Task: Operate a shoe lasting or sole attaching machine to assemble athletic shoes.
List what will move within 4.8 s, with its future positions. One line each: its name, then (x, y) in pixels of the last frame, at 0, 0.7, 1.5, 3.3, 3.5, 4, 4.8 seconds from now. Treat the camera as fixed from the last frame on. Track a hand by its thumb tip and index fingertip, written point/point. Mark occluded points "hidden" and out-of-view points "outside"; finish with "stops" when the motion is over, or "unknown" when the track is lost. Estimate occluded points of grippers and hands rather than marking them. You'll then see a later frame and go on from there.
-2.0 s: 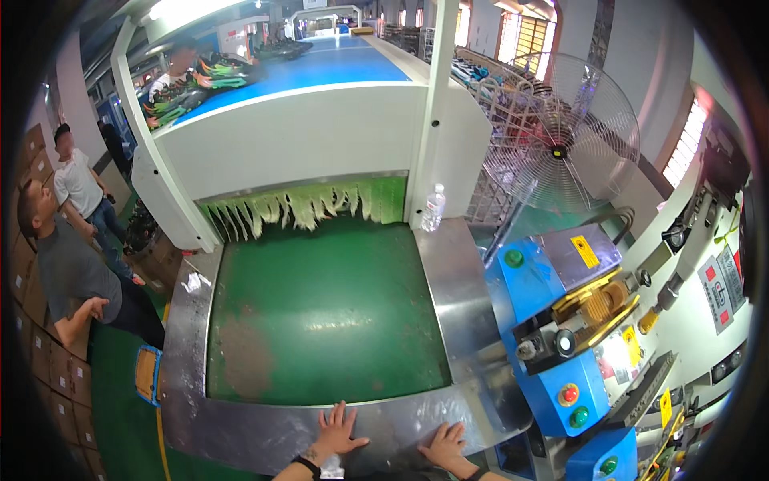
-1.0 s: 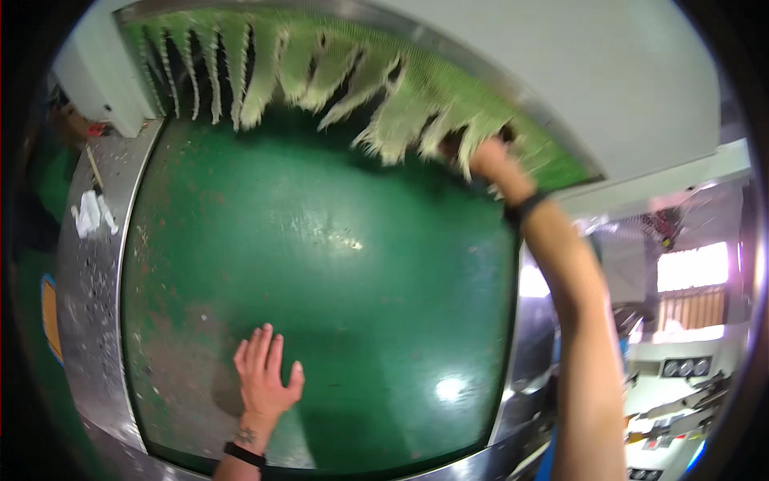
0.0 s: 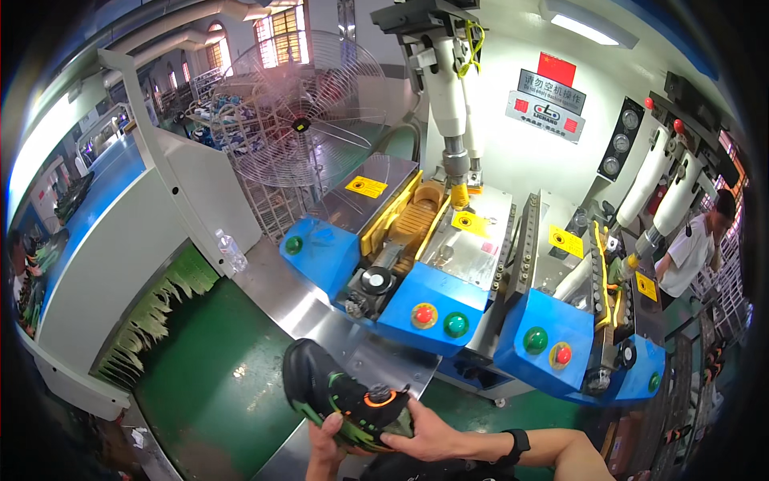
black and green athletic shoe: (342, 397) (412, 214) (413, 214) (403, 208) stops
black and green athletic shoe: hidden hidden hidden hidden hidden (143, 316) (217, 457)
left hand: (336, 416)/(341, 392) (375, 383)/(368, 374) (358, 361)/(350, 353) (238, 450)/(225, 445) (205, 437)/(191, 434) (207, 439)/(195, 437) (191, 472)/(185, 427)
right hand: (382, 439)/(384, 400) (425, 199)/(426, 204) (415, 208)/(431, 204) (323, 416)/(325, 408) (248, 400)/(252, 393) (144, 341)/(139, 334) (284, 466)/(263, 451)

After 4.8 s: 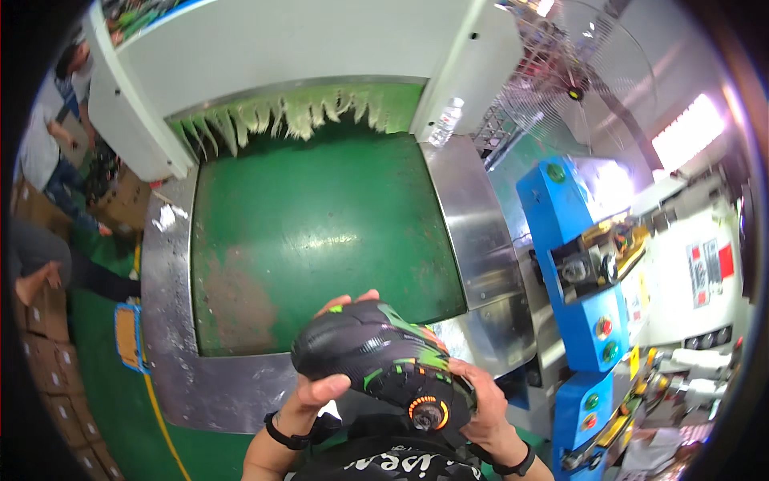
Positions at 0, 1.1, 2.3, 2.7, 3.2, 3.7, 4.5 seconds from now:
black and green athletic shoe: (382, 361) (563, 449) (645, 427) (625, 399) (622, 400) (641, 405) (641, 405)
black and green athletic shoe: hidden (657, 427) (638, 466) (577, 428) (558, 413) (542, 418) (585, 452)
left hand: (344, 380)/(350, 293) (545, 403)/(543, 379) (636, 422)/(640, 403) (528, 462)/(524, 436) (525, 434)/(515, 415) (520, 420)/(511, 400) (515, 479)/(545, 436)
right hand: (446, 397)/(453, 377) (525, 473)/(552, 444) outside/(609, 474) (630, 396)/(629, 396) (623, 396)/(626, 398) (579, 375)/(600, 358) (548, 449)/(549, 408)

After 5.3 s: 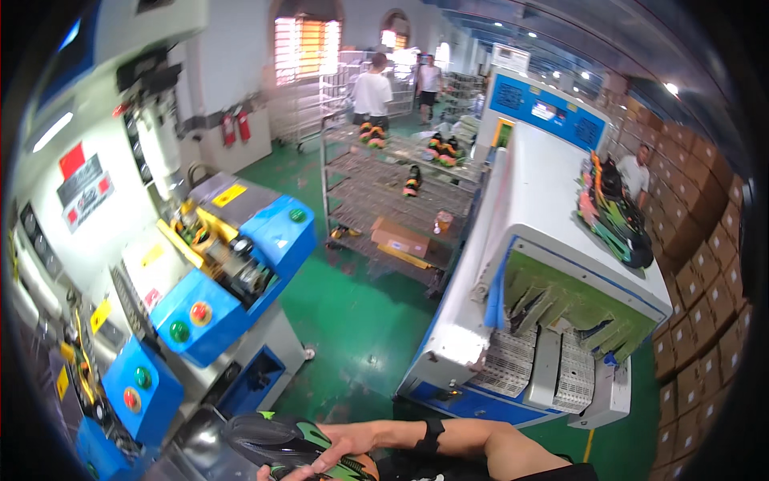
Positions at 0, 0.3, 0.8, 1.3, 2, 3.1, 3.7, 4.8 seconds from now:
black and green athletic shoe: (294, 447) (342, 406) outside outside outside hidden hidden hidden
pair of black, green and orange athletic shoes: (615, 226) (615, 226) (615, 226) (615, 226) (615, 226) (615, 226) (600, 223) (570, 209)
left hand: outside (290, 439)/(312, 439) (257, 409)/(273, 403) outside outside (488, 312)/(502, 307) (456, 293)/(460, 287) (547, 223)/(549, 183)
right hand: (318, 469)/(293, 461) (340, 421)/(331, 422) (341, 468)/(317, 428) outside outside (625, 218)/(631, 202) (602, 203)/(600, 202) (577, 212)/(592, 215)

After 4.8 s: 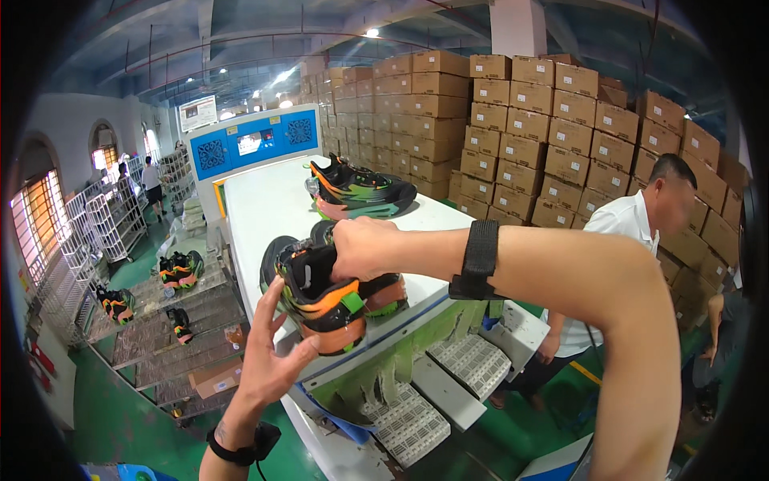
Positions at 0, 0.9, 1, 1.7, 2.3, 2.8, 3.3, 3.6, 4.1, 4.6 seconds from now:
pair of black, green and orange athletic shoes: (327, 286) (521, 444) (508, 450) (547, 437) (618, 445) (629, 466) (640, 473) (650, 467) stops
left hand: (316, 341)/(280, 282) outside/(510, 428) (515, 473)/(513, 420) (543, 395)/(528, 382) (656, 403)/(661, 384) (596, 456)/(599, 446) (552, 464)/(558, 456) (569, 457)/(576, 450) (590, 455)/(593, 445) (346, 362)/(333, 328)
right hand: (338, 282)/(358, 261) (552, 472)/(556, 464) (558, 472)/(560, 468) outside (610, 478)/(616, 472) outside outside (653, 472)/(657, 472) (623, 452)/(624, 442) (504, 255)/(495, 242)

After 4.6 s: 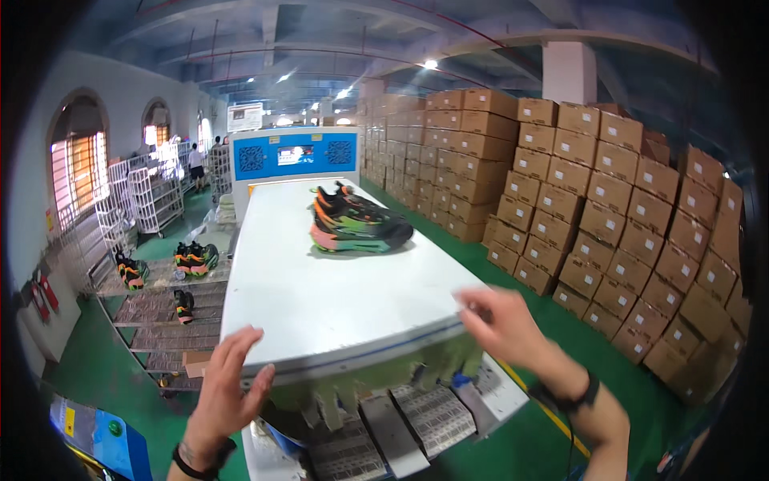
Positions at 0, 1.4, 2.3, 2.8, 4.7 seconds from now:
pair of black, green and orange athletic shoes: (358, 222) (330, 295) (330, 278) outside hidden
left hand: (269, 374)/(262, 341) (291, 321)/(277, 259) (224, 353)/(223, 313) outside/(461, 461) unknown
right hand: (464, 316)/(460, 301) (350, 273)/(321, 263) (355, 300)/(373, 296) outside unknown

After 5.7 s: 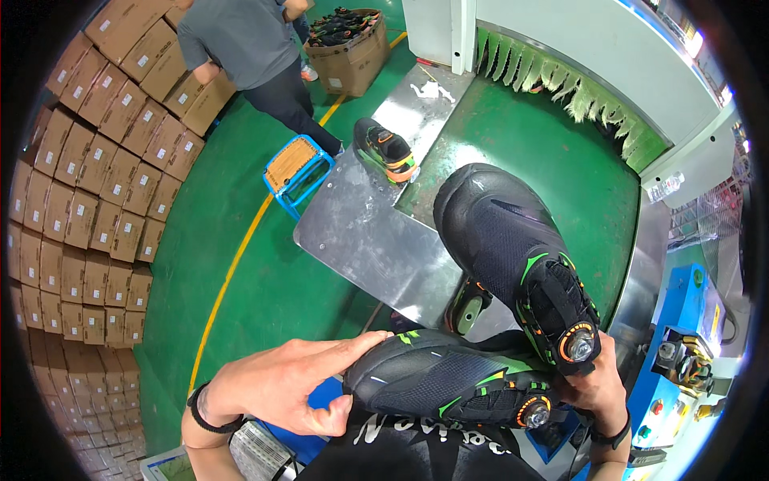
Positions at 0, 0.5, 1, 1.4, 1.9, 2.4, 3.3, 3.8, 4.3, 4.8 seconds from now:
pair of black, green and orange athletic shoes: (384, 152) (384, 152) (384, 152) (384, 152) (384, 152) (384, 152) (384, 152) (384, 152) (394, 136) (411, 108)
pair of black, green and orange athletic shoes: (487, 319) (482, 325) (482, 317) (485, 298) (508, 295) (524, 295) (504, 290) (545, 277) (559, 233) (536, 173)
left hand: (341, 408)/(387, 333) (345, 416)/(373, 353) (346, 413)/(370, 355) (346, 400)/(372, 344) (374, 387)/(398, 335) (450, 260)/(445, 204) (399, 297)/(399, 289) (392, 203)/(385, 197) (404, 153)/(385, 154) (431, 121)/(407, 125)
right hand: (554, 379)/(551, 355) (554, 375)/(549, 356) (558, 367)/(551, 341) (555, 361)/(548, 336) (563, 345)/(556, 323) (571, 341)/(562, 322) (570, 341)/(565, 335) (575, 340)/(576, 316) (550, 298)/(557, 282) (523, 240)/(525, 236)

